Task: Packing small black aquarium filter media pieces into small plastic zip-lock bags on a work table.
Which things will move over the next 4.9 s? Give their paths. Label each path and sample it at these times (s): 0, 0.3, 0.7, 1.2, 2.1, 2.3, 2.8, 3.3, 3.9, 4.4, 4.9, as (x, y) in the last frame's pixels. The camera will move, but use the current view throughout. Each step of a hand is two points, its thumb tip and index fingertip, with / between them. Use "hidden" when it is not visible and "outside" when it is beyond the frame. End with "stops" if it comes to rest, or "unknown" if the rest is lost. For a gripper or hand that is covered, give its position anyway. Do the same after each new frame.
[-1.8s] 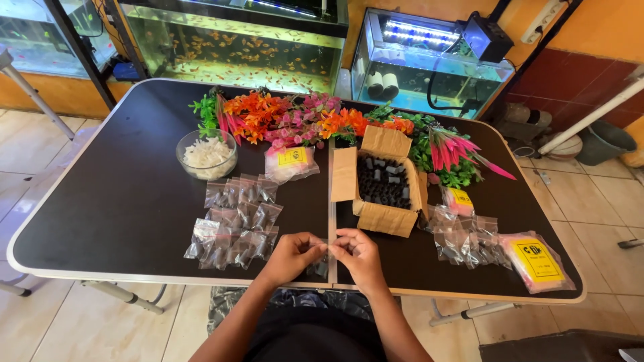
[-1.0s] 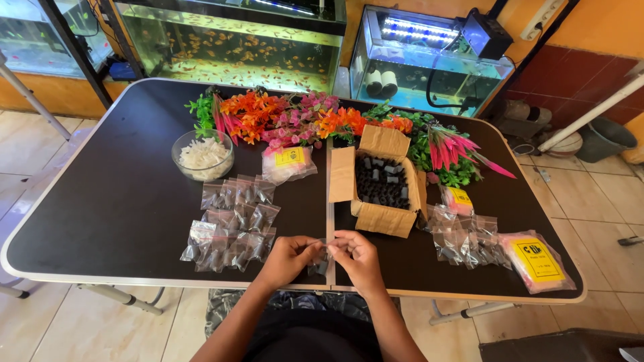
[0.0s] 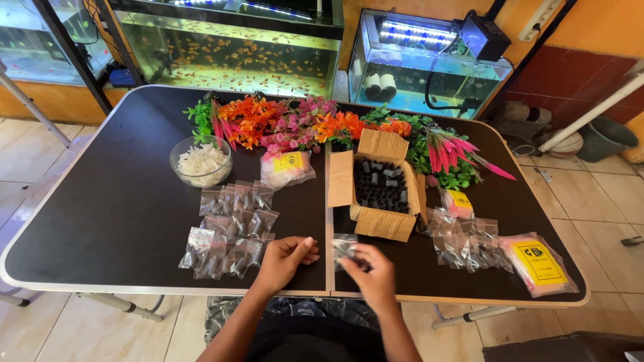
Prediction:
small zip-lock bag with black filter media: (345, 249) (408, 251) (432, 245) stops
small clear zip-lock bag: hidden hidden hidden hidden hidden hidden hidden hidden (307, 201) (326, 251) (317, 242)
left hand: (311, 241)/(318, 246) (315, 245)/(318, 243) (317, 246)/(319, 244) (318, 244)/(320, 243) (303, 202)/(289, 185) (303, 202)/(290, 181) (306, 198)/(298, 180) (286, 188)/(290, 191) (294, 206)/(309, 210) (319, 252)/(322, 251) (328, 266)/(315, 257)
right hand: (341, 263)/(349, 248) (403, 262)/(412, 250) (437, 250)/(445, 251) (321, 265)/(325, 262) (326, 256)/(329, 258) (326, 256)/(329, 257) (326, 256)/(328, 257) (326, 257)/(328, 255) (327, 260)/(328, 254) (333, 254)/(330, 254) (322, 250)/(328, 262)

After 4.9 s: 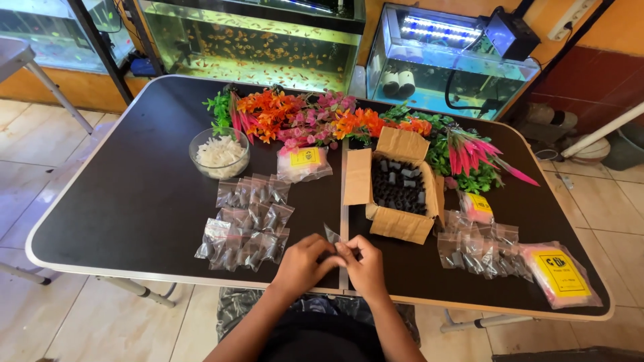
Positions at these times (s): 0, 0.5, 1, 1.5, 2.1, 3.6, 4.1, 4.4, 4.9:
left hand: (344, 262)/(331, 252) (339, 263)/(335, 259) (335, 257)/(335, 261) (340, 262)/(339, 255) (334, 256)/(332, 257) (331, 254)/(339, 251) (329, 254)/(332, 253) stops
right hand: (338, 245)/(344, 258) (335, 251)/(339, 262) (338, 249)/(344, 260) (340, 247)/(353, 265) (336, 251)/(343, 257) (338, 250)/(336, 255) (337, 252)/(340, 261) (339, 254)/(337, 259) (344, 257)/(346, 260)

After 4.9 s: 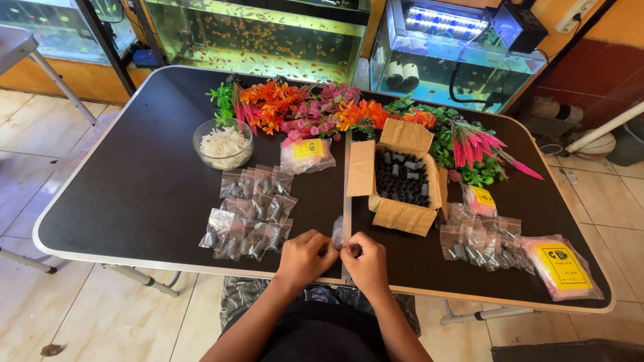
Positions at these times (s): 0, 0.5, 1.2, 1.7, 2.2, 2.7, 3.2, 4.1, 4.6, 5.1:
small clear zip-lock bag: (339, 232) (341, 233) (342, 247) (341, 251) (342, 250) (340, 243) (339, 236) (337, 238) (338, 238) (333, 237)
left hand: (329, 242)/(327, 246) (342, 252)/(342, 241) (345, 259)/(346, 232) (345, 257)/(350, 235) (344, 255)/(348, 231) (341, 253)/(342, 228) (328, 238)/(320, 208) (329, 235)/(322, 212) (331, 242)/(322, 214) (323, 229)/(323, 216)
right hand: (346, 248)/(348, 251) (350, 244)/(354, 242) (344, 247)/(346, 241) (344, 250)/(336, 249) (342, 250)/(337, 244) (354, 245)/(344, 239) (356, 242)/(348, 232) stops

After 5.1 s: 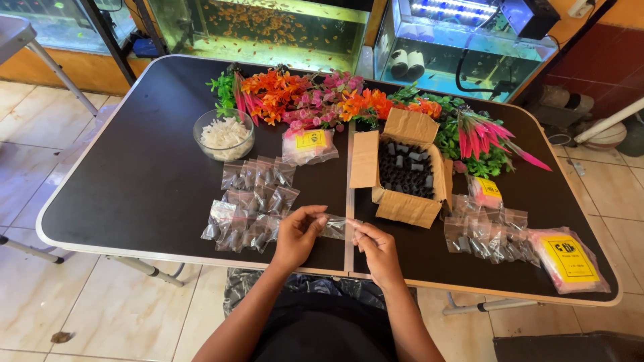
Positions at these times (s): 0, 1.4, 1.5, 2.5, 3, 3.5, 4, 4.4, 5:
black filter media piece: hidden hidden hidden (364, 218) (361, 225) (357, 229) (334, 240) stops
left hand: (326, 220)/(326, 208) (348, 251)/(343, 225) (348, 251)/(343, 225) (349, 252)/(342, 226) (348, 254)/(343, 226) (347, 252)/(343, 224) (347, 253)/(344, 227) (345, 247)/(343, 228) (345, 247)/(344, 229)
right hand: (356, 234)/(348, 221) (399, 205)/(395, 201) (409, 189)/(408, 184) (362, 226)/(369, 217) (357, 230)/(366, 206) (351, 233)/(359, 222) (349, 234)/(351, 228) (346, 237)/(344, 234) (346, 236)/(339, 237)

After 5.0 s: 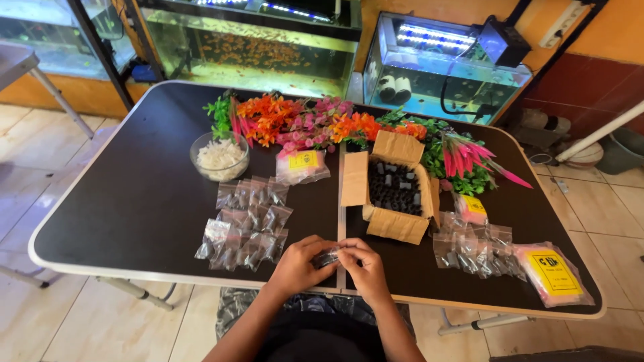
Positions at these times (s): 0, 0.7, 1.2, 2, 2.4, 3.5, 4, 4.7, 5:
small clear zip-lock bag: (327, 256) (324, 256) (331, 251) (329, 250) (327, 261) (331, 248) (349, 245) (516, 277) (524, 282)
black filter media piece: (324, 259) (322, 258) (326, 254) (325, 252) (323, 270) (329, 253) (352, 251) (517, 283) (527, 287)
left hand: (338, 263)/(337, 246) (336, 262)/(334, 244) (337, 270)/(334, 236) (337, 265)/(335, 242) (333, 251)/(336, 255) (325, 240)/(332, 241) (321, 238)/(326, 237) stops
right hand: (339, 253)/(332, 254) (333, 262)/(332, 257) (351, 246)/(345, 250) (342, 252)/(350, 240) (339, 258)/(344, 242) (315, 262)/(323, 243) (343, 258)/(353, 247) (516, 291)/(529, 288) (523, 289)/(540, 290)

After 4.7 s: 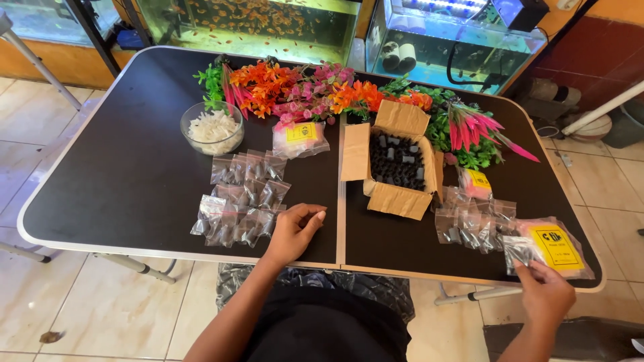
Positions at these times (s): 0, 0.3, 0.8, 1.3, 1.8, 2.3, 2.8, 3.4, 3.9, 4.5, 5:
small clear zip-lock bag: (518, 253) (526, 257) (528, 264) stops
black filter media piece: (519, 258) (529, 262) (529, 268) stops
empty clear zip-lock bag: hidden hidden hidden hidden hidden hidden (297, 171) (341, 221) (311, 224) (313, 227) (323, 213)
empty clear zip-lock bag: hidden hidden hidden hidden hidden hidden (301, 174) (347, 224) (327, 203) (300, 171) (300, 171)
left hand: (322, 214)/(325, 211) (322, 215)/(326, 211) (325, 217)/(328, 213) (330, 219)/(334, 215) (296, 171)/(291, 168) (282, 156)/(280, 153) (283, 162)/(276, 162) (338, 218)/(335, 218) (298, 223)/(295, 224) (304, 222)/(301, 224) (318, 207)/(317, 213)
right hand: (516, 266)/(530, 264) (523, 264)/(541, 265) (416, 225)/(423, 223) (351, 226)/(352, 221) (354, 224)/(353, 220) (354, 224)/(353, 220) (354, 224)/(352, 221) (346, 234)/(347, 227) (343, 220)/(345, 215) (329, 189)/(329, 187) (343, 216)/(337, 216)

